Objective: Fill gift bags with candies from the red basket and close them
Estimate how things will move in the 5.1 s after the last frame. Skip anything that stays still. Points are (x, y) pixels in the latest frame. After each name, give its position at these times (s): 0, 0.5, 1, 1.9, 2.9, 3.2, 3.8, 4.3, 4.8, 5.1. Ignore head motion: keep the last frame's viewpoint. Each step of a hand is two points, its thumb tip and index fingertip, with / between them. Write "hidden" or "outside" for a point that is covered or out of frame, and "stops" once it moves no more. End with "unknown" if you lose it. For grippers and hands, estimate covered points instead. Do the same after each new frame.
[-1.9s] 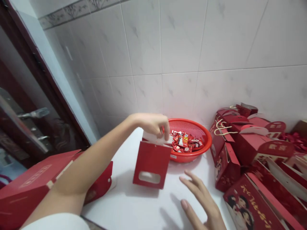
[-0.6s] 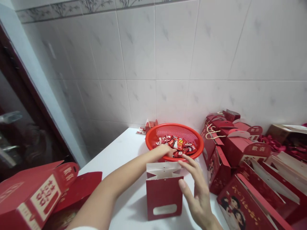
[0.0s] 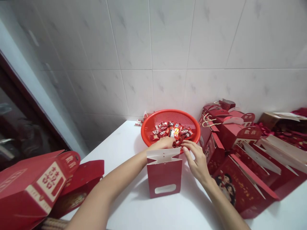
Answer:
handful of red wrapped candies: hidden hidden hidden hidden hidden (177, 128) (175, 128) (184, 127) (185, 131) (184, 133)
right hand: (185, 148)/(181, 145) (181, 152)/(179, 157) (180, 153)/(177, 155) (180, 153)/(177, 152) (172, 131)/(174, 127) (174, 128)/(175, 128) (172, 128)/(174, 130) (181, 124)/(183, 127) (181, 128)/(183, 128) (179, 130)/(180, 131)

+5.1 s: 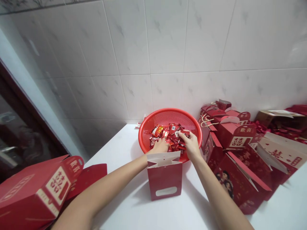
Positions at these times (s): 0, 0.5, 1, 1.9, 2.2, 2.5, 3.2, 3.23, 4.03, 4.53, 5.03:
handful of red wrapped candies: (183, 134) (188, 137) (187, 137) (184, 138) (185, 137) (185, 138) (190, 139) (190, 138) (185, 141) (182, 142) (184, 141)
left hand: (170, 151)/(169, 150) (172, 152)/(172, 152) (172, 135)/(168, 134) (178, 140)/(178, 136) (179, 141)/(180, 135) (177, 140)/(177, 132) (175, 155)/(175, 156) (174, 154)/(174, 155) (173, 156)/(172, 153) (170, 156)/(168, 151) (168, 155)/(165, 157)
right hand: (179, 131)/(180, 132) (184, 134)/(186, 135) (184, 134)/(184, 135) (181, 136)/(183, 136) (182, 136)/(184, 137) (181, 136)/(183, 135) (187, 135)/(190, 136) (187, 135)/(190, 136) (180, 140)/(182, 139) (177, 142)/(179, 140) (181, 140)/(184, 137)

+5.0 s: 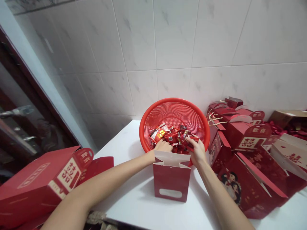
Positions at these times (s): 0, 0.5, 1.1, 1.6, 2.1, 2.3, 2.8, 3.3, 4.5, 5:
red plastic basket: (175, 130) (177, 130) (178, 130) (175, 129) (165, 130) stops
handful of red wrapped candies: (190, 139) (190, 139) (190, 140) (192, 136) (192, 135) (193, 135) (193, 136) (194, 135) (203, 131) (199, 134)
left hand: (172, 152)/(170, 154) (171, 133)/(174, 135) (174, 154)/(177, 151) (172, 147)/(174, 148) (169, 139)/(174, 135) (164, 144)/(170, 142) (161, 146)/(166, 146) (162, 143)/(167, 140) (169, 157)/(172, 156) (168, 154)/(175, 153)
right hand: (187, 137)/(189, 135) (186, 136)/(188, 135) (186, 137)/(189, 136) (190, 134)/(191, 133) (191, 133)/(192, 133) (190, 134)/(193, 133) (190, 133)/(192, 133) (190, 133)/(193, 133) (207, 128)/(208, 129) (205, 129)/(206, 126)

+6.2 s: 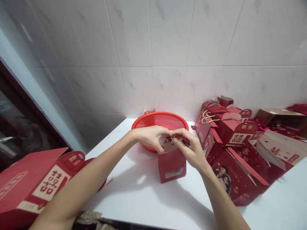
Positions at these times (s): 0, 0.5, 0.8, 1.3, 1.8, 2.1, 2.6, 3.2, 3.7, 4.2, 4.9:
red gift bag with oval window: (172, 162) (172, 162) (172, 162) (172, 161) (173, 161) (172, 160) (176, 165) (175, 167) (206, 191) outside (297, 169)
handful of red wrapped candies: (175, 140) (176, 141) (174, 174) (174, 174) (174, 174) (171, 173) (174, 176) (174, 180) (201, 210) (297, 176) hidden
red gift bag with couple picture: (237, 177) (237, 177) (237, 177) (237, 177) (237, 177) (237, 177) (237, 177) (237, 177) (237, 177) (237, 177) (258, 173)
left hand: (162, 152)/(169, 145) (163, 152)/(171, 146) (163, 152)/(175, 143) (163, 152)/(173, 145) (164, 152)/(175, 144) (171, 148)/(177, 147) (172, 146)/(173, 146) (172, 157)/(167, 149) (173, 151)/(172, 149) outside/(235, 206) (263, 202)/(245, 179)
right hand: (174, 138)/(169, 135) (174, 137)/(169, 133) (181, 134)/(178, 129) (174, 136)/(172, 136) (183, 132)/(185, 125) (180, 150)/(178, 141) (189, 148)/(183, 151) (186, 154)/(181, 153) (243, 197)/(236, 182) outside (299, 159)/(301, 158)

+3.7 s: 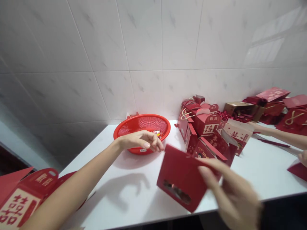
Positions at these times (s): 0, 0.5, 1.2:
red gift bag with oval window: (183, 177) (258, 142) (247, 145)
handful of red wrapped candies: (177, 192) (244, 150) hidden
red gift bag with couple picture: (209, 153) (209, 153) (223, 154)
left hand: (150, 149)/(151, 147) (213, 211)/(208, 184) (228, 176)/(216, 161)
right hand: (204, 172)/(199, 162) (280, 139)/(279, 135) (245, 138)/(248, 137)

